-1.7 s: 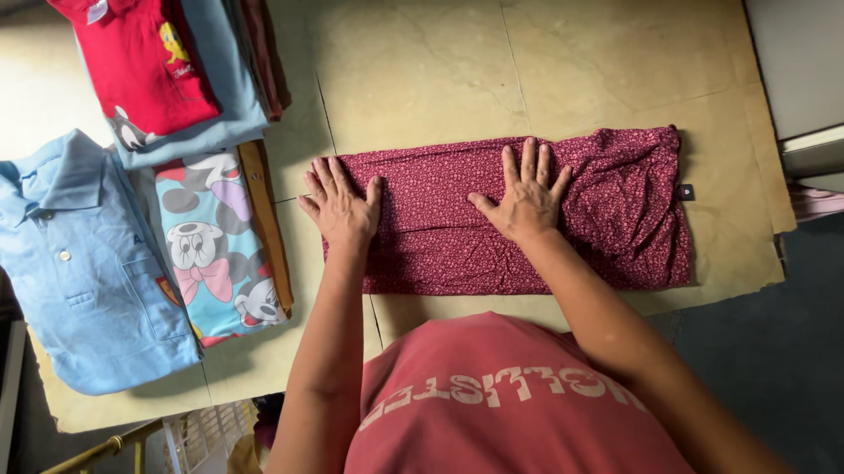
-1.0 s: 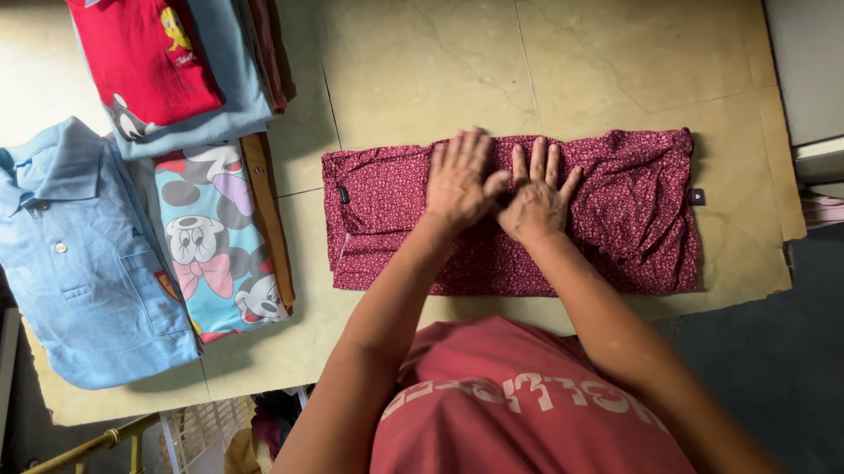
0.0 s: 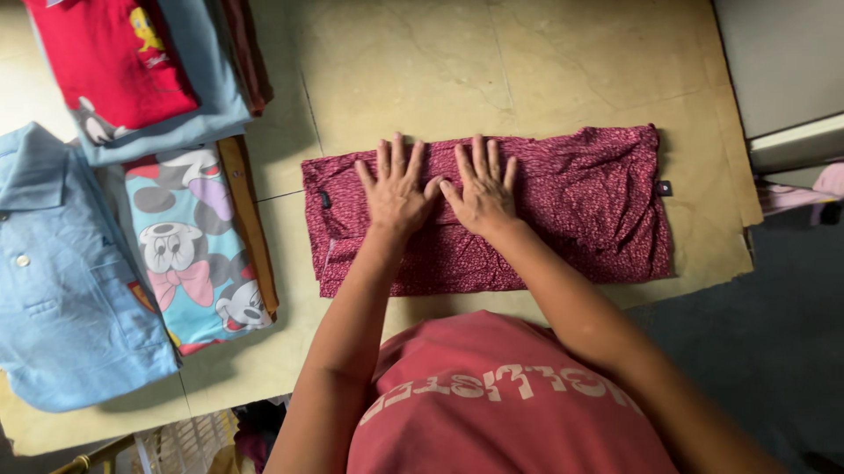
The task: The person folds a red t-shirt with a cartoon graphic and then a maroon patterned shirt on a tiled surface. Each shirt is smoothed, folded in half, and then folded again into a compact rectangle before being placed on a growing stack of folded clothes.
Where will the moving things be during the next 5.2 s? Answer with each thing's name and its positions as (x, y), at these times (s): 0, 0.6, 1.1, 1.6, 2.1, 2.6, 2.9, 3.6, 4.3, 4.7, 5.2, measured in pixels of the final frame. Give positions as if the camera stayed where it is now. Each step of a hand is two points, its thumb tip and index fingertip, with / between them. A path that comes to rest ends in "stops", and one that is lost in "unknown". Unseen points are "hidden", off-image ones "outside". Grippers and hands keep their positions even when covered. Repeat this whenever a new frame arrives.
maroon patterned shirt: (488, 212) (488, 212) (488, 212) (488, 212) (488, 212) (484, 223) (496, 223) (543, 219) (575, 216) stops
left hand: (441, 176)/(417, 138) (378, 173)/(336, 140) (366, 169)/(326, 139) (349, 197)/(313, 169) (342, 202)/(294, 177) (341, 232)/(316, 240) (363, 211)/(351, 208) (388, 228)/(384, 215) (393, 225)/(386, 211) (427, 231)/(416, 210) (511, 266)/(501, 219)
right hand: (443, 180)/(468, 138) (587, 143)/(629, 116) (553, 151)/(595, 122) (562, 187)/(602, 156) (535, 187)/(576, 152) (453, 234)/(471, 189) (431, 209)/(421, 198) (489, 222)/(498, 199) (654, 202)/(655, 176) (660, 209)/(678, 178) (661, 260)/(697, 221)

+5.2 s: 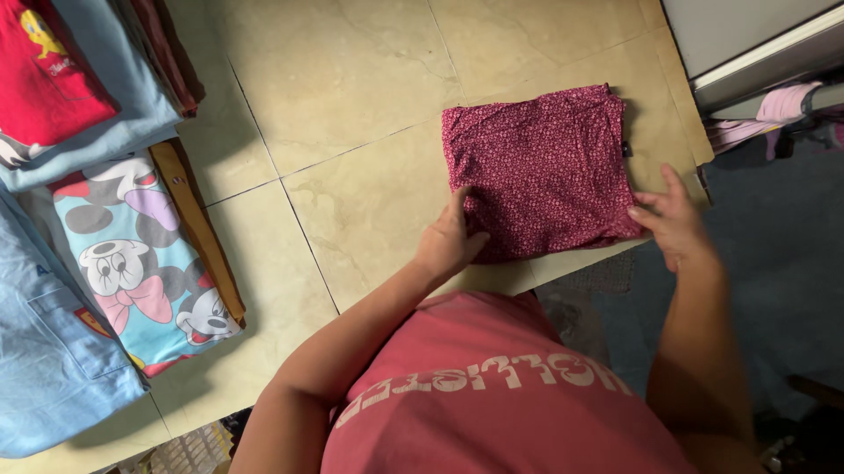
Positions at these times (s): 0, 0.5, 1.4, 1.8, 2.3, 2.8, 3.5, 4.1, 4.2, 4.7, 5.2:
maroon patterned shirt: (541, 174) (470, 178) (383, 172) (338, 182) stops
left hand: (479, 237)/(464, 190) (384, 221)/(378, 185) (329, 145)/(321, 128) (339, 138)/(333, 113) (378, 157)/(338, 127) (365, 155)/(321, 128) (384, 209)/(343, 179) (409, 173)/(388, 130) (399, 160)/(370, 121) (375, 153)/(326, 124) (397, 143)/(371, 102)
right hand: (627, 213)/(659, 170) (527, 200)/(542, 163) (474, 96)/(480, 87) (432, 94)/(431, 76) (420, 134)/(443, 84) (430, 130)/(443, 87) (455, 200)/(473, 149) (388, 172)/(387, 125) (387, 165)/(393, 116) (447, 120)/(478, 76) (394, 139)/(399, 97)

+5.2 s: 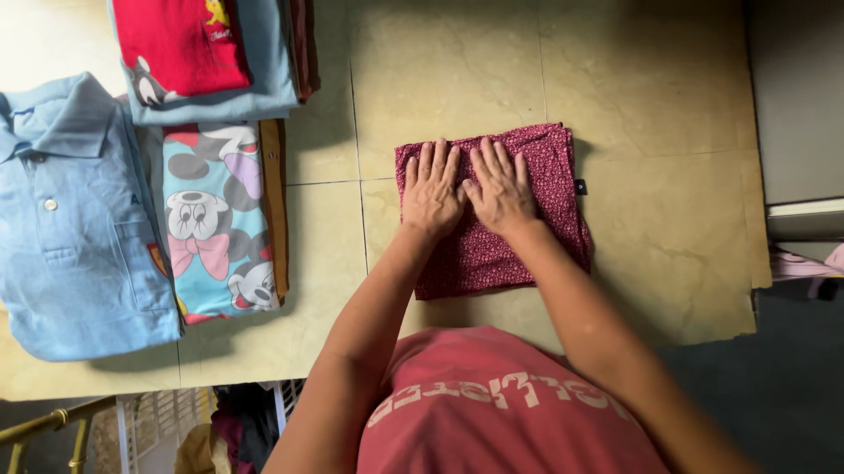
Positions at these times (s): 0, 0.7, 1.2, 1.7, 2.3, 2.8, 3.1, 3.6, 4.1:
maroon patterned shirt: (493, 212) (493, 212) (493, 212) (493, 212) (527, 198) (452, 232) (452, 235) (447, 240) (443, 228)
left hand: (467, 181)/(454, 139) (433, 187)/(395, 148) (475, 249)/(452, 200) (429, 225)/(414, 186) (407, 194)/(410, 178) (386, 296)/(401, 263) (387, 300)/(398, 273) (390, 302)/(405, 283) (411, 300)/(420, 269)
right hand: (466, 177)/(480, 141) (523, 146)/(558, 120) (514, 221)/(539, 184) (547, 204)/(577, 164) (472, 274)/(475, 264) (522, 304)/(519, 269) (530, 296)/(528, 279) (546, 288)/(543, 286) (551, 221)/(548, 218)

